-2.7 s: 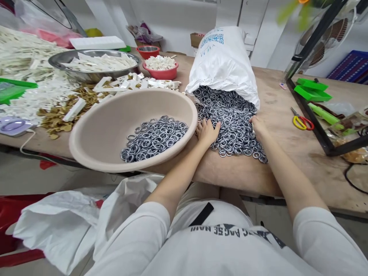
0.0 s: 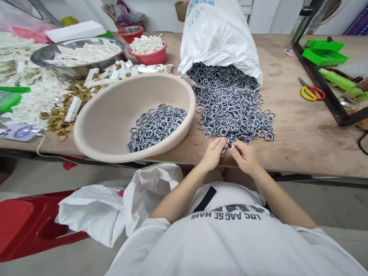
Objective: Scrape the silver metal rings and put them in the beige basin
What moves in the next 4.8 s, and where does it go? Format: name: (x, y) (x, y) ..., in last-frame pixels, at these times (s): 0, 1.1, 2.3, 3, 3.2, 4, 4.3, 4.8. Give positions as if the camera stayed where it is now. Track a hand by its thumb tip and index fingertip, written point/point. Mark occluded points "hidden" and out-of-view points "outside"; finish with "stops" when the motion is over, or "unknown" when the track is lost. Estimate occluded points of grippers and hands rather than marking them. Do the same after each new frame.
small scraper blade with cream handle: (231, 146) (231, 147) (229, 142) (233, 135) (233, 136) (226, 144) (228, 144) (234, 137)
handful of silver metal rings: (225, 147) (224, 144) (222, 145) (208, 141) (202, 135) (220, 146) (222, 146) (216, 146)
left hand: (226, 138)/(225, 148) (224, 136)/(225, 142) (225, 139)/(221, 146) (211, 138)/(216, 131) (208, 133)/(207, 131) (224, 134)/(221, 144) (226, 135)/(222, 145) (217, 138)/(216, 148)
right hand: (230, 149)/(230, 152) (224, 150)/(228, 150) (228, 146)/(229, 150) (232, 137)/(233, 144) (231, 138)/(233, 144) (225, 148)/(227, 149) (226, 148)/(227, 150) (233, 137)/(233, 144)

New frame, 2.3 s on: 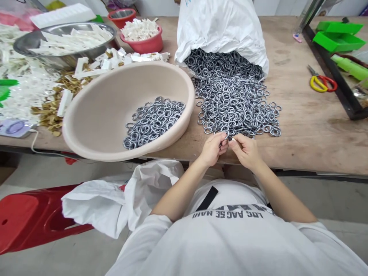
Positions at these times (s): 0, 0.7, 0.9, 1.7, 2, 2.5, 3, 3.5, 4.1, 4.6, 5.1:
small scraper blade with cream handle: (232, 139) (236, 131) (236, 131) (228, 140) (230, 140) (237, 133) (203, 133) (225, 127) (222, 140) (223, 140) (226, 130)
handful of silver metal rings: (224, 141) (209, 138) (202, 130) (222, 143) (224, 143) (217, 143) (192, 145) (218, 136) (216, 144) (217, 144) (199, 142)
left hand: (228, 135)/(223, 143) (212, 134)/(217, 126) (208, 129)/(207, 126) (226, 130)/(223, 140) (228, 131)/(224, 142) (219, 135)/(218, 145) (192, 132)/(192, 140) (219, 130)/(219, 138) (218, 129)/(218, 138) (219, 129)/(219, 138) (203, 130)/(208, 131)
right hand: (230, 142)/(232, 147) (235, 133)/(236, 140) (234, 134)/(235, 141) (227, 145)/(229, 145) (228, 145)/(230, 146) (236, 133)/(236, 140) (204, 132)/(205, 129) (218, 129)/(220, 133) (222, 144)/(223, 143) (221, 144)/(223, 145) (223, 134)/(227, 129)

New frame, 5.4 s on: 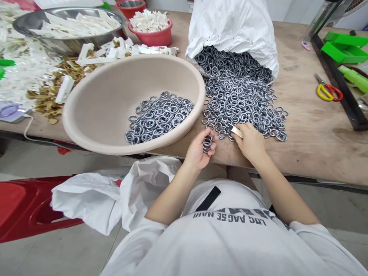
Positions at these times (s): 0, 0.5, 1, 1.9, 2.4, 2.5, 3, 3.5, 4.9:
small scraper blade with cream handle: (236, 132) (254, 132) (256, 134) (251, 137) (240, 146) (240, 146) (228, 145) (246, 141) (221, 134)
handful of silver metal rings: (207, 143) (240, 137) (243, 147) (238, 144) (233, 148) (234, 148) (205, 141) (230, 144) (207, 148)
left hand: (212, 129)/(213, 135) (239, 136)/(237, 142) (247, 147)/(241, 156) (241, 138)/(238, 149) (239, 137)/(234, 146) (238, 138)/(234, 147) (210, 131)/(212, 128) (237, 142)/(235, 145) (210, 136)/(207, 146)
right hand: (235, 133)/(235, 128) (241, 133)/(241, 130) (243, 137)/(244, 136) (243, 140)/(242, 143) (238, 150)/(240, 154) (238, 150)/(241, 155) (225, 149)/(227, 144) (240, 141)/(239, 146) (219, 139)/(223, 133)

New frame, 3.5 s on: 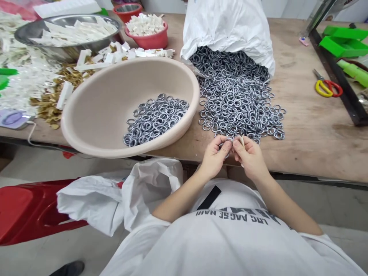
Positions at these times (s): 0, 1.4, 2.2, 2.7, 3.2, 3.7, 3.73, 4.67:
small scraper blade with cream handle: (241, 141) (218, 134) (239, 129) (245, 138) (243, 138) (237, 145) (237, 145) (217, 135)
handful of silver metal rings: (225, 144) (202, 149) (213, 144) (235, 150) (230, 150) (228, 150) (228, 150) (146, 102)
left hand: (232, 142)/(231, 145) (205, 137)/(203, 147) (215, 130)/(215, 137) (239, 135)/(235, 144) (237, 136)/(234, 143) (235, 134)/(232, 142) (235, 135)/(232, 142) (156, 100)/(159, 99)
right hand: (234, 141)/(235, 146) (216, 139)/(220, 133) (235, 129)/(235, 131) (239, 135)/(236, 139) (235, 138)/(234, 135) (235, 149)/(240, 152) (234, 149)/(241, 153) (215, 139)/(217, 134)

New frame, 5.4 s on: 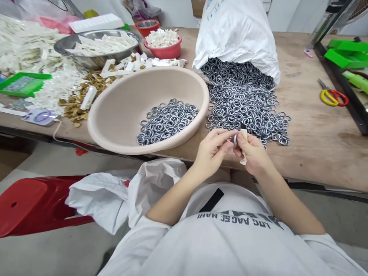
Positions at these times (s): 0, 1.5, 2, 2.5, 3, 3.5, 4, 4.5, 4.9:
small scraper blade with cream handle: (244, 136) (232, 150) hidden hidden hidden (239, 146) (245, 149) (245, 152) (240, 152)
silver metal ring: (235, 140) (230, 146) (226, 147) (228, 145) (226, 146) (225, 145) (226, 148) (239, 150) (233, 150)
left hand: (232, 145)/(238, 133) (229, 139)/(229, 150) (227, 142)/(227, 153) (229, 144)/(229, 143) (226, 142)/(225, 146) (225, 142)/(225, 146) (226, 143)/(228, 151) (234, 148)/(240, 154) (234, 148)/(231, 159)
right hand: (236, 133)/(234, 141) (231, 155)/(235, 156) (244, 141)/(246, 147) (234, 149)/(237, 152) (234, 149)/(238, 151) (234, 149)/(238, 150) (234, 152)/(239, 141) (237, 152)/(236, 148) (233, 155)/(234, 148)

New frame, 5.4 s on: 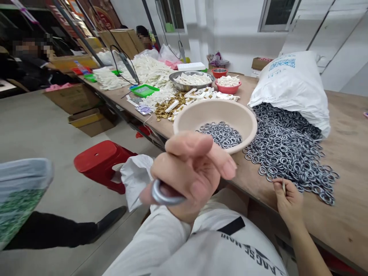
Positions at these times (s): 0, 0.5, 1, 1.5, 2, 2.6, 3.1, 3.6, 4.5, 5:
small scraper blade with cream handle: (284, 187) (284, 178) (284, 169) (284, 161) (274, 148) (282, 156) (270, 156) (266, 159) (259, 163) (262, 157)
silver metal ring: (167, 195) (296, 204) (288, 194) (250, 140) hidden hidden hidden hidden hidden hidden
silver metal ring: hidden hidden hidden hidden hidden (273, 150) (264, 154) (258, 159) (257, 160) (251, 159)
left hand: (195, 187)/(235, 183) (300, 211)/(288, 217) (292, 201)/(295, 202) (253, 148)/(253, 141) (232, 132)/(233, 129) (274, 150)/(274, 150) (266, 152)/(264, 161) (259, 153)/(257, 165) (259, 154)/(256, 165) (251, 153)/(254, 156)

